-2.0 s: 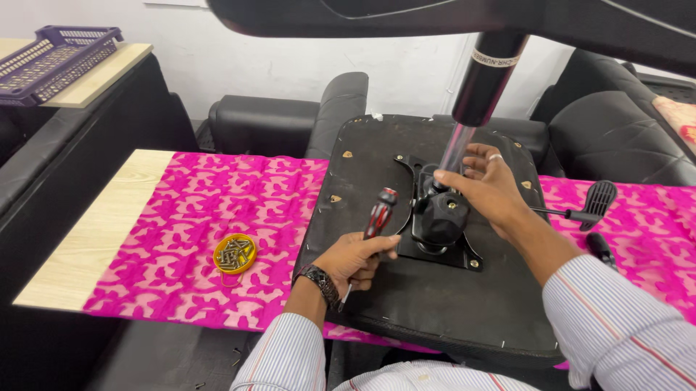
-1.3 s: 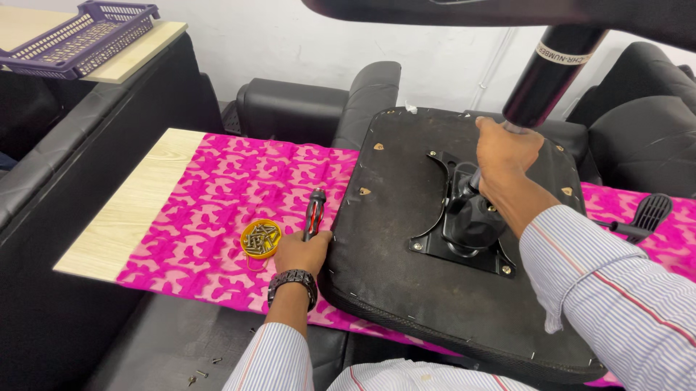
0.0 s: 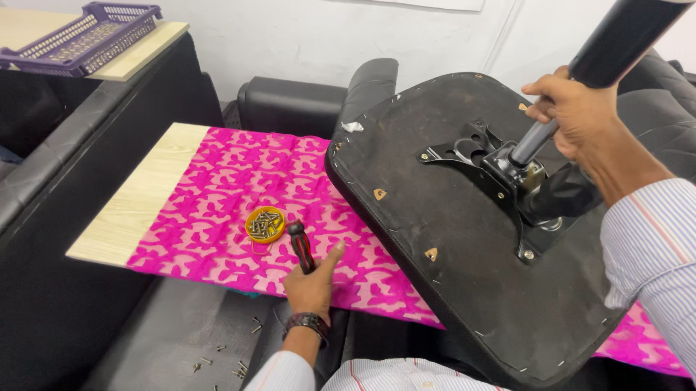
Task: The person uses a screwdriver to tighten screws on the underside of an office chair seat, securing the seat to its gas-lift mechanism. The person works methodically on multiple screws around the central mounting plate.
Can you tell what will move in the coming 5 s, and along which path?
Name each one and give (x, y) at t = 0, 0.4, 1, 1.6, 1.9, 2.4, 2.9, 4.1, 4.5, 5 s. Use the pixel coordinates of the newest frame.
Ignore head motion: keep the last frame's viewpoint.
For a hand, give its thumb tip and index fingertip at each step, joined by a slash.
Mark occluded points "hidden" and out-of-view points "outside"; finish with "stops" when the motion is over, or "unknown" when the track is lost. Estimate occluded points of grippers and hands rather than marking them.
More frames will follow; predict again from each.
black office chair with gas lift: (506, 190) (507, 196) (494, 198) (495, 201) (495, 205) (490, 199) stops
red and black screwdriver: (306, 261) (298, 220) (314, 271) (318, 269) (321, 271) (314, 253) (319, 254) (409, 236) (465, 261) (455, 249)
left hand: (339, 246)/(328, 267) (311, 211)/(321, 225) (346, 268)/(330, 280) (348, 266)/(337, 279) (349, 266)/(337, 278) (345, 242)/(329, 259) (346, 240)/(331, 259) (417, 243)/(407, 234) (463, 276)/(463, 253) (372, 259)/(366, 258)
right hand: (528, 84)/(567, 92) (517, 102)/(559, 109) (495, 105)/(533, 112) (498, 116)/(536, 124) (494, 124)/(519, 128) (521, 127)/(531, 114) (564, 67)/(572, 64) (531, 254)/(522, 251) (503, 239)/(491, 247) (486, 226)/(474, 250)

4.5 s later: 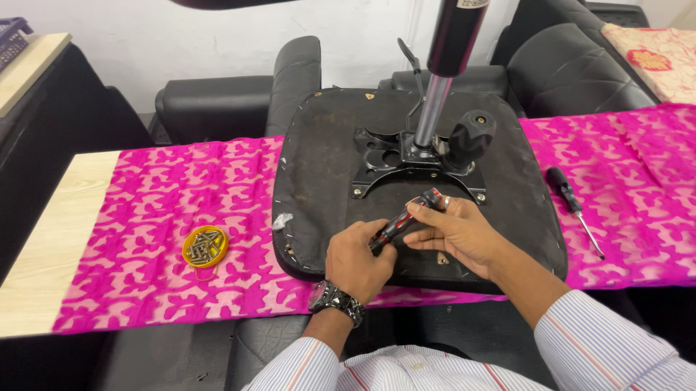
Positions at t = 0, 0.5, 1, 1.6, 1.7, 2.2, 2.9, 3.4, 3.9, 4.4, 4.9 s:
small metal screw: hidden hidden hidden hidden hidden hidden hidden hidden (211, 217) (236, 249) (274, 251)
left hand: (389, 246)/(386, 224) (303, 249)/(299, 249) (277, 254)/(273, 258) (287, 246)/(270, 254) (290, 246)/(270, 257) (203, 249)/(202, 249) (196, 234)/(190, 230) (197, 234)/(191, 236) (217, 221)/(206, 209) (242, 249)/(231, 237) (274, 254)/(271, 242)
right hand: (419, 204)/(413, 212) (408, 193)/(403, 217) (404, 197)/(404, 219) stops

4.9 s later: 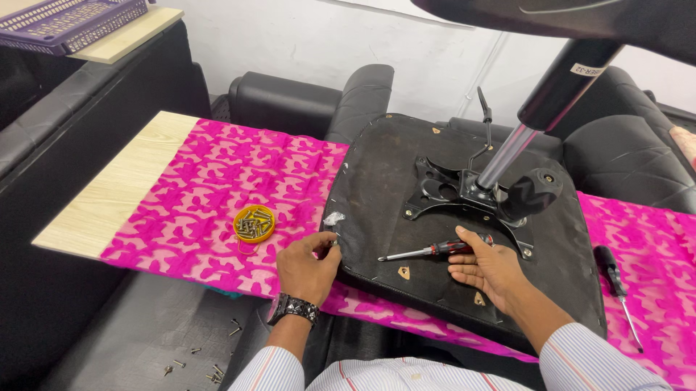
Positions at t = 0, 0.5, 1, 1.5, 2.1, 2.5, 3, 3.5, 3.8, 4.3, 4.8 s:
red and black screwdriver: (436, 250) (438, 241) (403, 255) (381, 241) (398, 257) (396, 257) (396, 259) (396, 271) (391, 272) (366, 200) (354, 203)
small metal screw: (333, 243) (301, 245) (330, 238) (325, 236) (335, 241) (336, 245) hidden hidden hidden (332, 241) (333, 241)
left hand: (334, 246)/(331, 235) (308, 243)/(302, 234) (330, 242)/(326, 230) (325, 241)/(322, 232) (334, 245)/(330, 235) (336, 247)/(334, 237) (337, 249)/(333, 240) (337, 248)/(334, 241) (337, 245)/(334, 234) (335, 245)/(328, 224) (335, 247)/(322, 220)
right hand: (461, 230)/(459, 252) (471, 225)/(470, 238) (348, 238)/(363, 232) (345, 243)/(355, 239) (349, 243)/(357, 238) (349, 244)/(356, 238) (346, 244)/(356, 240) (358, 252)/(347, 242) (360, 254)/(345, 232) (361, 175)/(378, 137) (344, 190)/(363, 149)

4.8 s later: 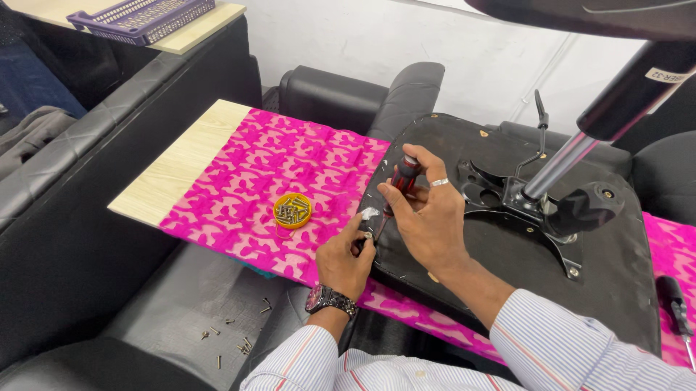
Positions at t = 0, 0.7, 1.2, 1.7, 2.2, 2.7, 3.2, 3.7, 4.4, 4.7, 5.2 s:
red and black screwdriver: (394, 199) (384, 195) (373, 196) (375, 197) (374, 194) (383, 189) (381, 190) (380, 188) (377, 189) (382, 188) (377, 182)
left hand: (369, 242)/(359, 214) (370, 242)/(363, 222) (371, 244)/(367, 226) (372, 244)/(367, 228) (371, 242)/(366, 225) (370, 242)/(365, 224) (372, 242)/(366, 225) (370, 243)/(364, 226) (371, 241)/(354, 215) stops
right hand: (384, 186)/(407, 146) (374, 185)/(399, 144) (360, 188)/(371, 141) (363, 195)/(376, 145) (361, 195)/(376, 149) (370, 187)/(400, 140) (370, 184)/(391, 145) (371, 184)/(391, 142) (366, 186)/(388, 146) (372, 183)/(396, 143) (367, 178)/(385, 139)

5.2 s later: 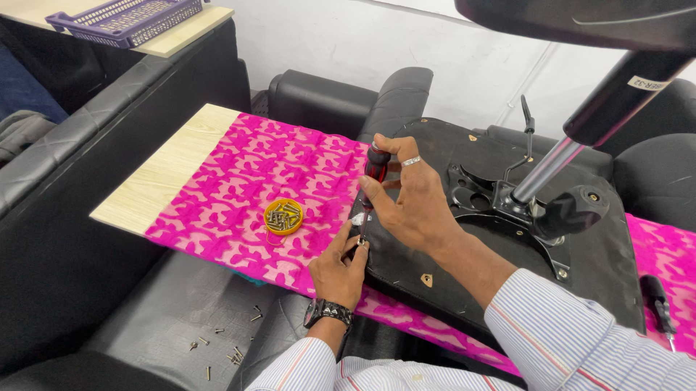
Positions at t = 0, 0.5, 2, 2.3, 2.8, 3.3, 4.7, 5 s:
red and black screwdriver: (371, 187) (370, 195) (375, 191) (377, 191) (380, 192) (382, 191) (376, 197) (373, 202)
right hand: (360, 182)/(377, 144) (360, 190)/(377, 153) (369, 185)/(387, 148) (368, 185)/(386, 151) (371, 187)/(392, 153) (374, 185)/(395, 152) (367, 196)/(384, 160) (358, 206)/(376, 171)

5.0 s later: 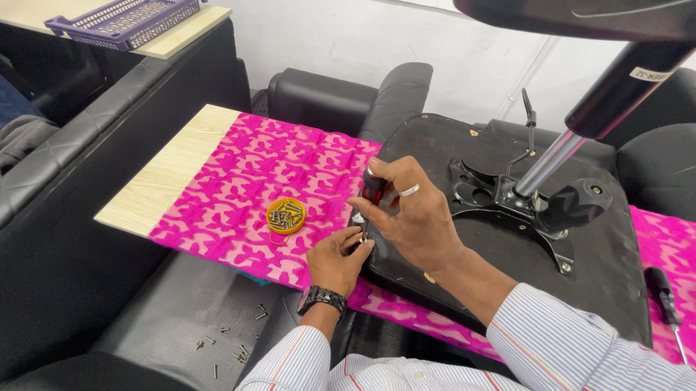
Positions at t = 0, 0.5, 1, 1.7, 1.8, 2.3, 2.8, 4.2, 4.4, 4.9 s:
right hand: (356, 203)/(373, 168) (352, 204)/(365, 168) (351, 199)/(360, 165) (352, 199)/(366, 168) (358, 196)/(371, 162) (368, 196)/(380, 169) (365, 200)/(387, 169) (372, 180)/(392, 154) (367, 178)/(382, 152) (362, 191)/(376, 161)

